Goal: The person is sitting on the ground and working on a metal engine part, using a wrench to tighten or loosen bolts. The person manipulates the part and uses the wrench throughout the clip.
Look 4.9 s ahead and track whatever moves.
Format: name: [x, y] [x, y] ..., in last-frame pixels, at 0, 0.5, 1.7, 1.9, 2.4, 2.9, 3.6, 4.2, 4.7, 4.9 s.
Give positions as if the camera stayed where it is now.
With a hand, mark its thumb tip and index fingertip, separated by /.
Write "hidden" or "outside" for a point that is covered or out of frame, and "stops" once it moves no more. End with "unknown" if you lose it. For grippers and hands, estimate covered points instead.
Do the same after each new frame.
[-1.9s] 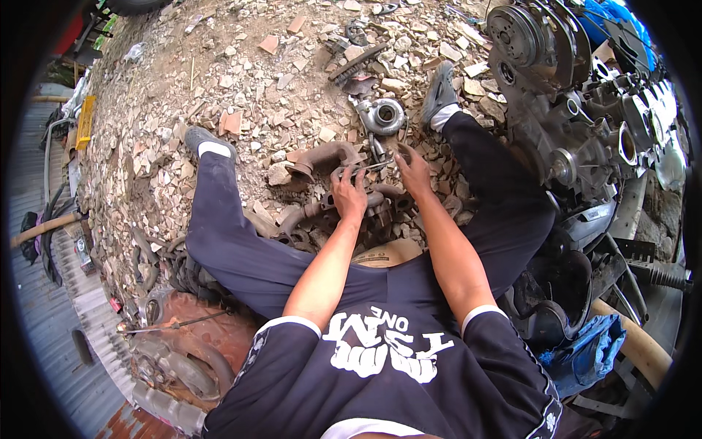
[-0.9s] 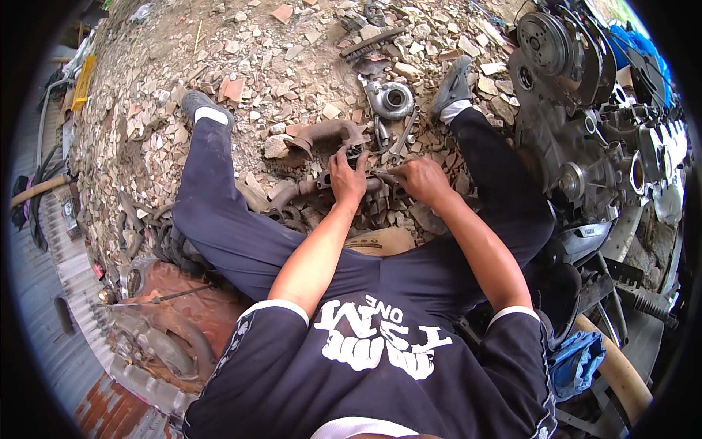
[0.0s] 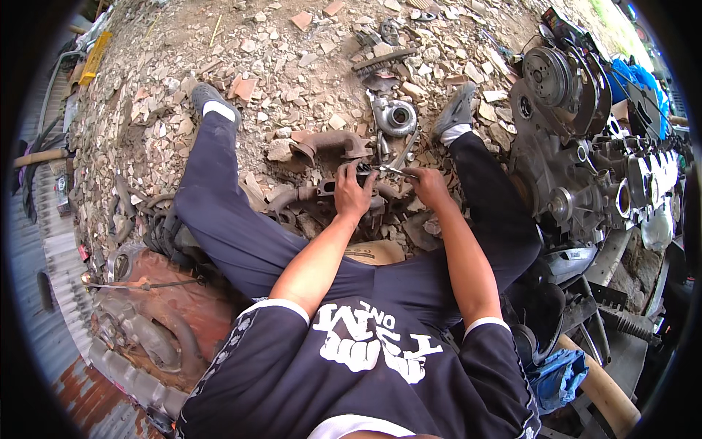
silver metal wrench: [395, 170] [388, 191] [395, 172] [390, 171] [389, 182] [380, 190] [404, 173] [395, 181] [414, 178] [410, 175]
right hand: [412, 180]/[407, 170] [402, 199]/[401, 196] [401, 185]/[401, 176] [399, 176]/[402, 168] [394, 184]/[398, 177] [391, 197]/[388, 188] [410, 170]/[420, 168] [406, 174]/[422, 172] [420, 170]/[427, 171] [418, 165]/[421, 168]

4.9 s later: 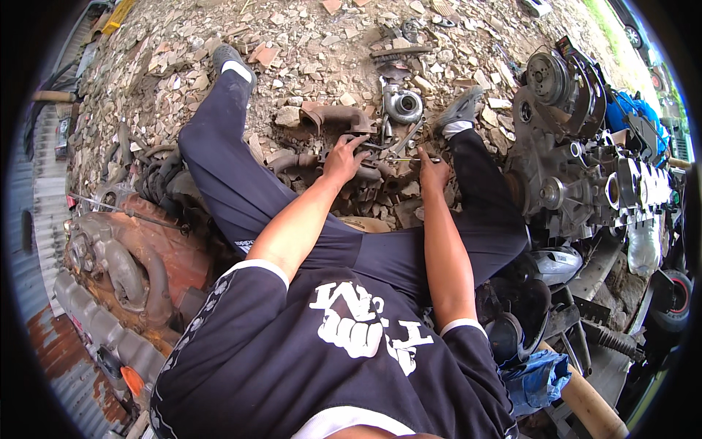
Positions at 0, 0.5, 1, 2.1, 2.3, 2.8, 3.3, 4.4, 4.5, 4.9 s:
silver metal wrench: [412, 159] [391, 165] [388, 170] [385, 161] [383, 161] [371, 168] [400, 168] [382, 163] [377, 164] [395, 160]
right hand: [422, 150]/[424, 154] [393, 164]/[398, 164] [395, 180]/[393, 172] [385, 165]/[391, 155] [380, 165]/[387, 156] [360, 178]/[365, 169] [418, 175]/[422, 168] [373, 170]/[375, 160] [370, 172]/[371, 162] [399, 164]/[404, 153]

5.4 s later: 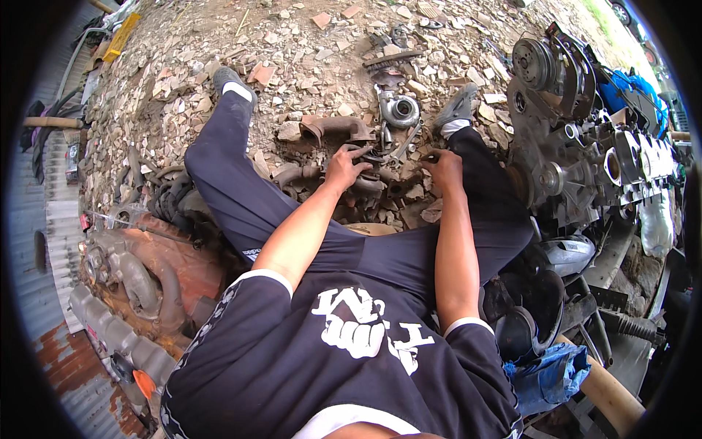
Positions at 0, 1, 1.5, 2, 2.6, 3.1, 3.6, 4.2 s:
silver metal wrench: [417, 162] [374, 162] [375, 166] [398, 167] [383, 175] [395, 180] [417, 167] [393, 159]
right hand: [422, 164]/[427, 157] [368, 177]/[371, 167] [381, 179]/[382, 170] [410, 170]/[416, 167] [388, 180]/[391, 172] [408, 185]/[412, 175] [411, 177]/[412, 180] [374, 177]/[386, 172]

